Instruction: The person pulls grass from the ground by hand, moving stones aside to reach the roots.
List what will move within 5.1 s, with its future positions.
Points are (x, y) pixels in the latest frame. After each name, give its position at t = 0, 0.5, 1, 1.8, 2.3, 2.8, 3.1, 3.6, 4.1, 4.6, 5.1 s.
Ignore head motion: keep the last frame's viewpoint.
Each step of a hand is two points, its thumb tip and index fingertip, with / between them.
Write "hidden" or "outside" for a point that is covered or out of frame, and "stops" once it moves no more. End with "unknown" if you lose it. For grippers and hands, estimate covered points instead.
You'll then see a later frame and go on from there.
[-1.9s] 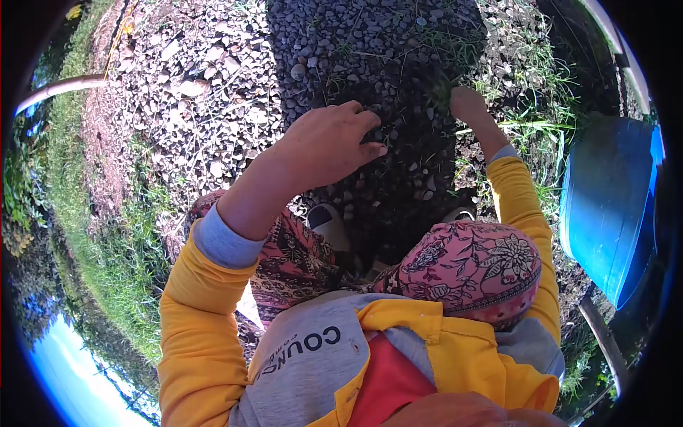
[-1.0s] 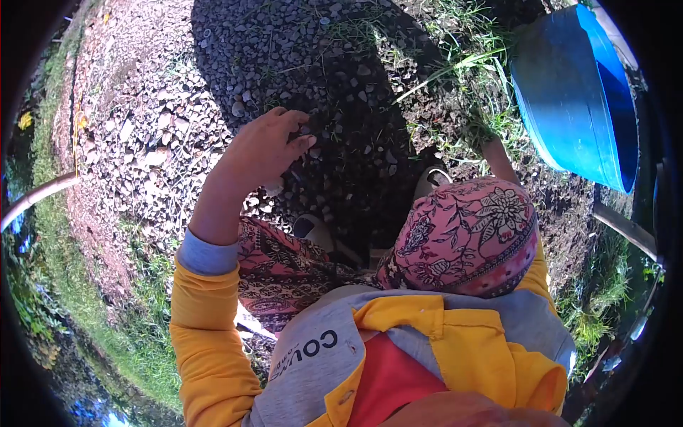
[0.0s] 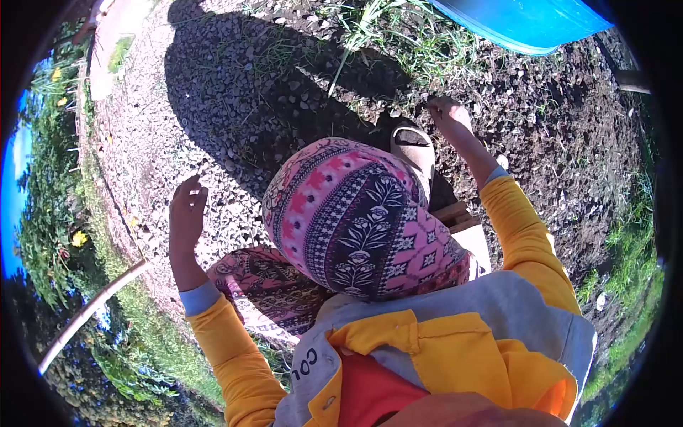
bunch of grass with soil-covered roots: hidden (418, 66) (411, 73) (402, 51) (381, 101) (409, 59) (398, 79) (408, 31) (408, 42) (398, 50) (386, 44)
left hand: (204, 190)/(197, 177) (207, 212)/(202, 204) (210, 207)/(208, 201) (208, 207)/(206, 202) (208, 202)/(208, 198) (207, 205)/(208, 199) (209, 203)/(208, 198) (204, 208)/(208, 199) (208, 202)/(206, 198) stops
right hand: (433, 110)/(433, 107) (408, 84)/(421, 79) (417, 82)/(421, 85) (405, 64)/(408, 66) (392, 103)/(387, 98) (412, 73)/(414, 72) (404, 87)/(406, 87) (412, 41)/(415, 45) (408, 48)/(412, 48) (395, 57)/(408, 55) (394, 53)/(393, 53)

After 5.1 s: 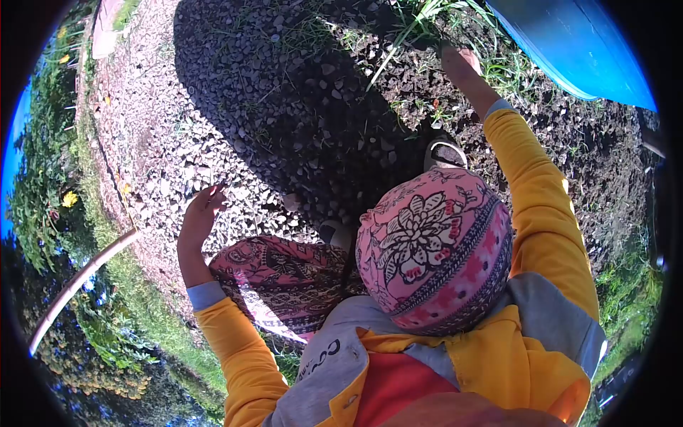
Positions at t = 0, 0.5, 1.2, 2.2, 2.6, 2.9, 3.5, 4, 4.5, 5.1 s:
bunch of grass with soil-covered roots: (441, 47) (437, 61) (432, 30) (433, 30) (427, 51) (414, 35) (412, 26) (410, 72) (427, 83) (491, 67)
right hand: (447, 59)/(446, 58) (443, 69)/(443, 70) (435, 39)/(437, 41) (441, 35)/(444, 38) (431, 57)/(430, 53) (425, 50)/(412, 39) (420, 36)/(420, 33) (419, 79)/(418, 76) (433, 88)/(430, 81) (493, 76)/(496, 77)

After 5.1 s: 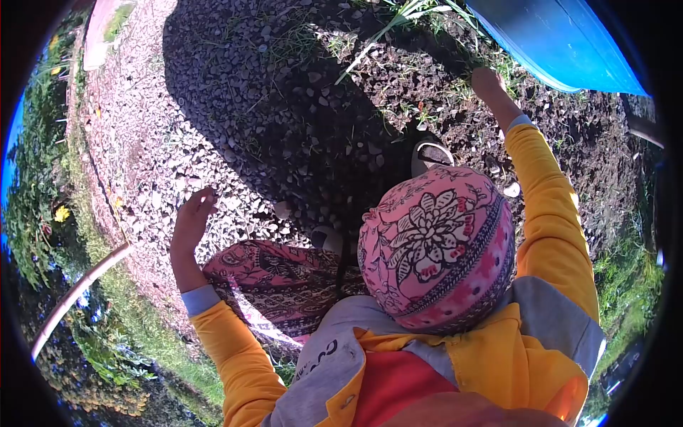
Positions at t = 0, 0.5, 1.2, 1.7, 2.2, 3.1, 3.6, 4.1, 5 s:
bunch of grass with soil-covered roots: (473, 67) (472, 74) (460, 57) (466, 95) (451, 73) (458, 54) (468, 60) (448, 77) (490, 82)
right hand: (475, 76)/(478, 76) (476, 84)/(480, 85) (464, 59)/(467, 61) (469, 105)/(469, 107) (449, 86)/(449, 86) (457, 64)/(456, 66) (470, 65)/(470, 68) (454, 84)/(453, 87) (489, 85)/(490, 81)

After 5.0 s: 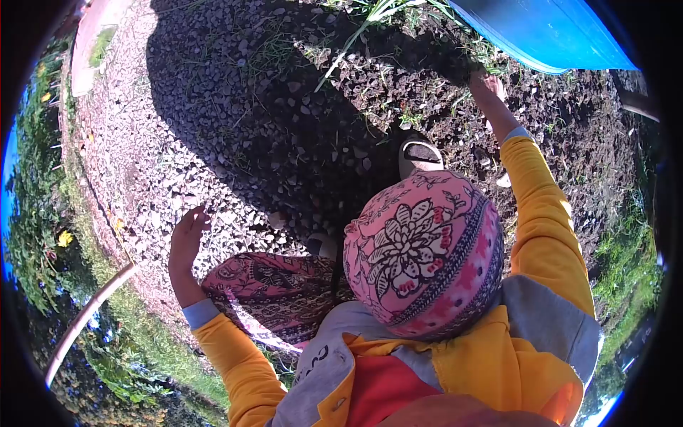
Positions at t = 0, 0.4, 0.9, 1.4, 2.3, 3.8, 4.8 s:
bunch of grass with soil-covered roots: (473, 72) (474, 72) (465, 88) (457, 87) (436, 62) (466, 71) (486, 60)
right hand: (472, 75)/(472, 71) (477, 75)/(475, 77) (468, 91)/(471, 91) (466, 86)/(465, 87) (437, 67)/(439, 68) (473, 76)/(473, 77) (485, 66)/(485, 59)

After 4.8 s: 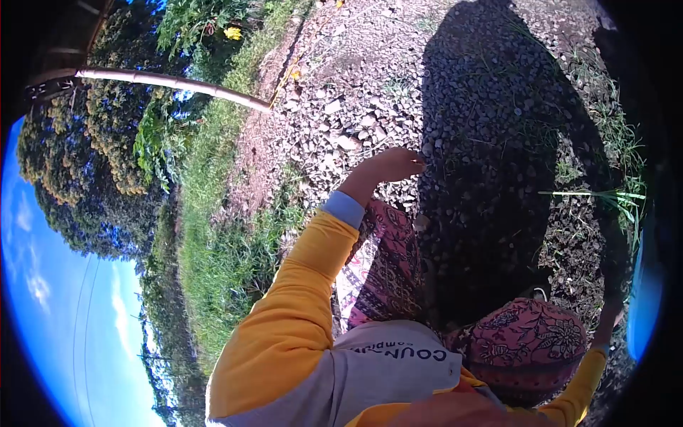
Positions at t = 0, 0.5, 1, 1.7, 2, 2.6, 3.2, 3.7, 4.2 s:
bunch of grass with soil-covered roots: (616, 296) (614, 296) (614, 328) hidden (634, 329) (619, 315) (637, 308) (627, 296) hidden
right hand: (612, 298)/(616, 295) (613, 304)/(619, 300) (610, 320)/(615, 317) (619, 317)/(624, 314) (615, 306)/(620, 304) (614, 290)/(618, 288) (613, 280)/(617, 278) (613, 277)/(616, 275) (609, 294)/(611, 292)

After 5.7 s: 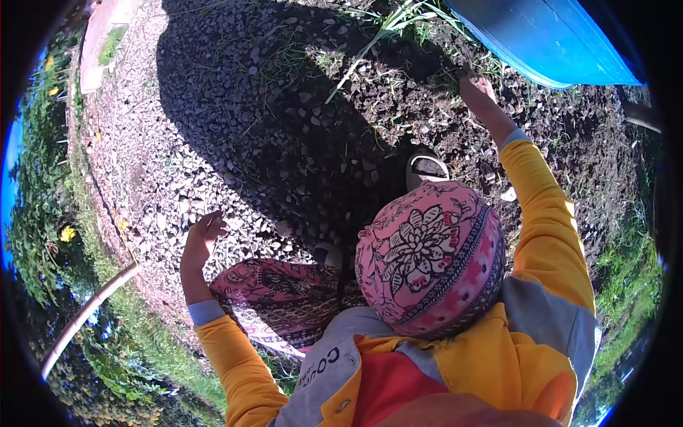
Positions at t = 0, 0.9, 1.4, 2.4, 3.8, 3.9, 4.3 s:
bunch of grass with soil-covered roots: (462, 75) (513, 46) (497, 89) (455, 83) (426, 61) (410, 56) (415, 23)
right hand: (464, 78)/(464, 82) (507, 64)/(508, 64) (508, 94)/(509, 93) (458, 89)/(456, 87) (433, 64)/(427, 60) (424, 60)/(413, 51) (421, 41)/(421, 38)

